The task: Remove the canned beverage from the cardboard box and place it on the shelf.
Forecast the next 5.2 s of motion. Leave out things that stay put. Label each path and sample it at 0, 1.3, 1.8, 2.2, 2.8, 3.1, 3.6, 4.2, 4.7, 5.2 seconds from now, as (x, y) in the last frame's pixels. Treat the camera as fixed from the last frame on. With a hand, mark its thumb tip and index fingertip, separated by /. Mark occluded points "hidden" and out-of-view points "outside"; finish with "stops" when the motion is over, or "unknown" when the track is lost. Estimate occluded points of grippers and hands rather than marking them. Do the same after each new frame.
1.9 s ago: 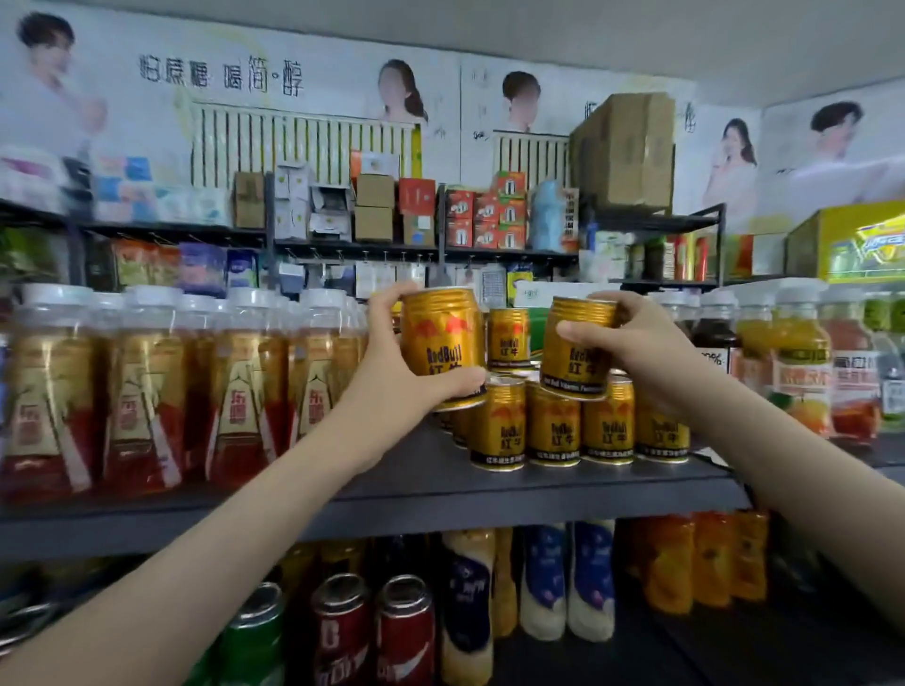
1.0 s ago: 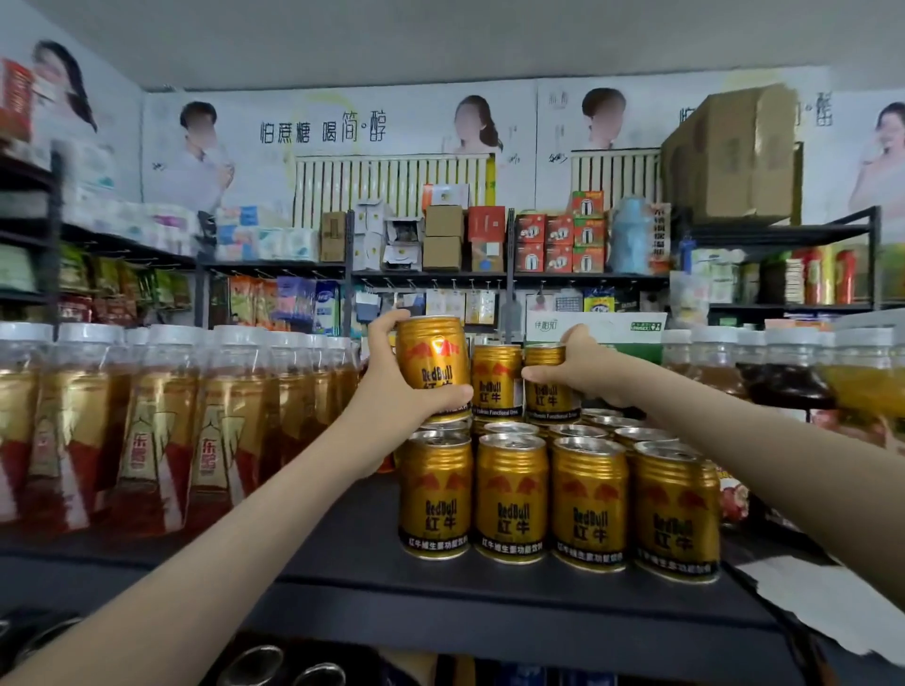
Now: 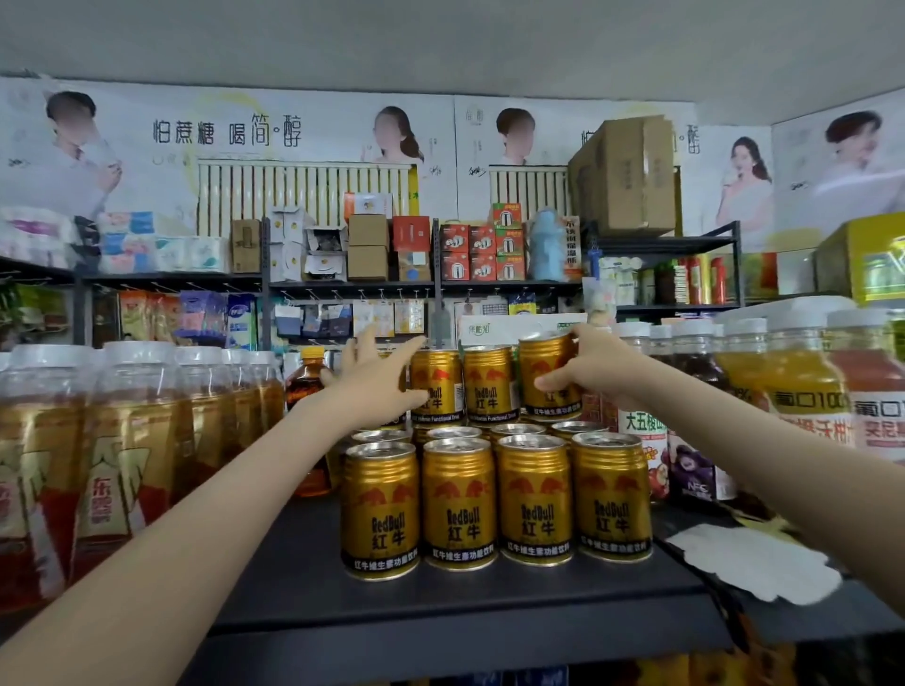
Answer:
gold Red Bull can: (550, 375) (547, 383) (539, 395) stops
left hand: (429, 390)/(424, 332) (389, 397)/(399, 337) (417, 389)/(418, 323) (431, 396)/(447, 332) (418, 386)/(422, 331) (258, 560)/(262, 482) unknown
right hand: (533, 392)/(544, 359) (548, 358)/(543, 341) (480, 379)/(464, 338) (484, 398)/(463, 336) (465, 375)/(467, 313) (262, 528)/(260, 447) unknown

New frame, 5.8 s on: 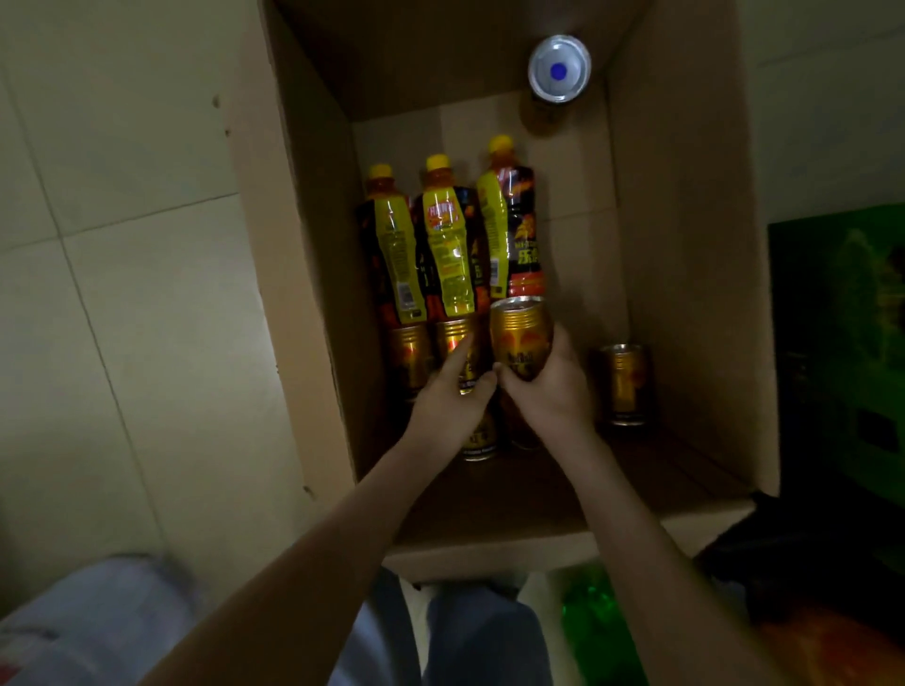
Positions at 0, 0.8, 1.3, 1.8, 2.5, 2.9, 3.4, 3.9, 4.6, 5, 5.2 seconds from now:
gold Red Bull can: (520, 337) (456, 360) hidden hidden hidden hidden hidden hidden hidden hidden hidden
gold Red Bull can: (524, 399) (526, 376) hidden hidden hidden hidden hidden hidden hidden hidden hidden
left hand: (496, 367)/(469, 323) (488, 356)/(446, 326) unknown
right hand: (494, 365)/(542, 318) (495, 387)/(533, 357) unknown

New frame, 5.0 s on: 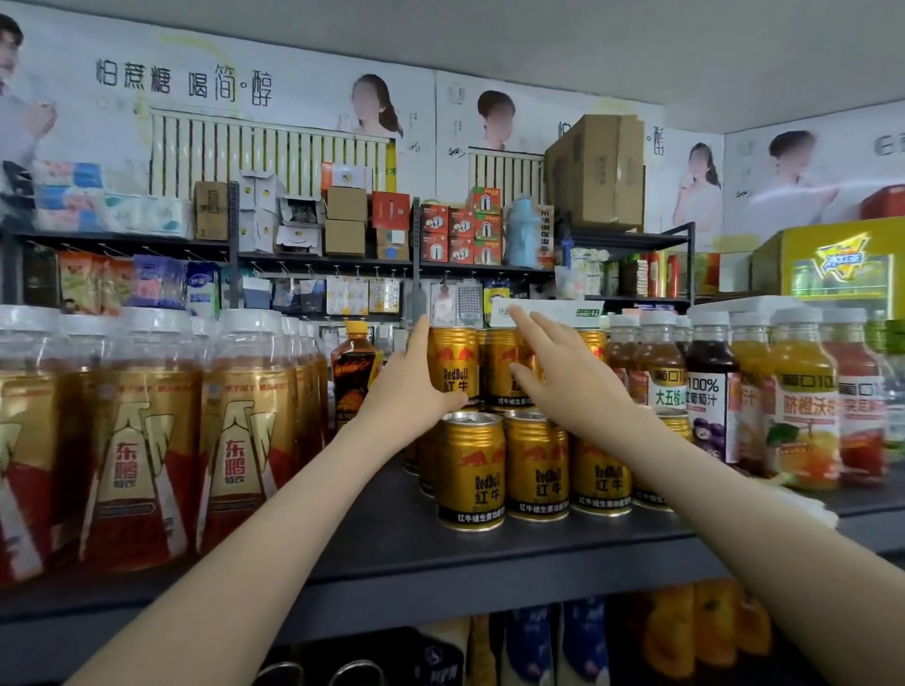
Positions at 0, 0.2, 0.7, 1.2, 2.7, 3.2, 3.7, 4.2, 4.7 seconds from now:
left hand: (473, 393)/(422, 307) (469, 388)/(433, 317) (333, 630)/(319, 546) unknown
right hand: (510, 358)/(512, 293) (518, 367)/(516, 312) (395, 607)/(368, 531) unknown

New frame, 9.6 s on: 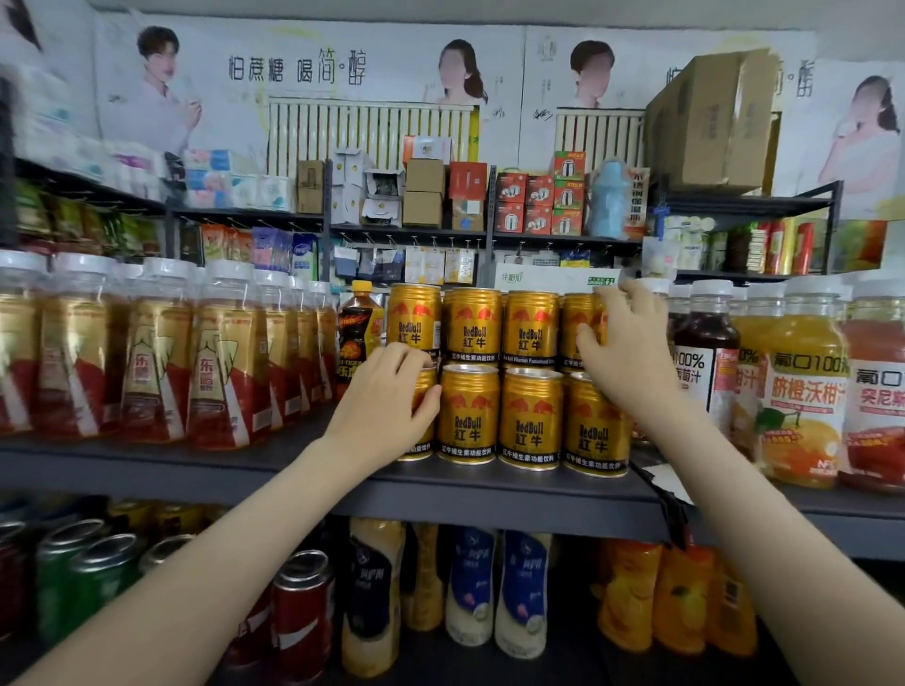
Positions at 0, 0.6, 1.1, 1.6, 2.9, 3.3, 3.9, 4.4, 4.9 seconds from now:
gold Red Bull can: (587, 331) hidden hidden hidden hidden hidden hidden hidden (16, 321)
gold Red Bull can: hidden hidden hidden outside outside outside outside outside (55, 378)
left hand: (439, 387)/(424, 372) (193, 594)/(200, 520) outside unknown
right hand: (584, 325)/(599, 288) (183, 564)/(175, 513) outside outside outside outside outside outside outside/(92, 320)

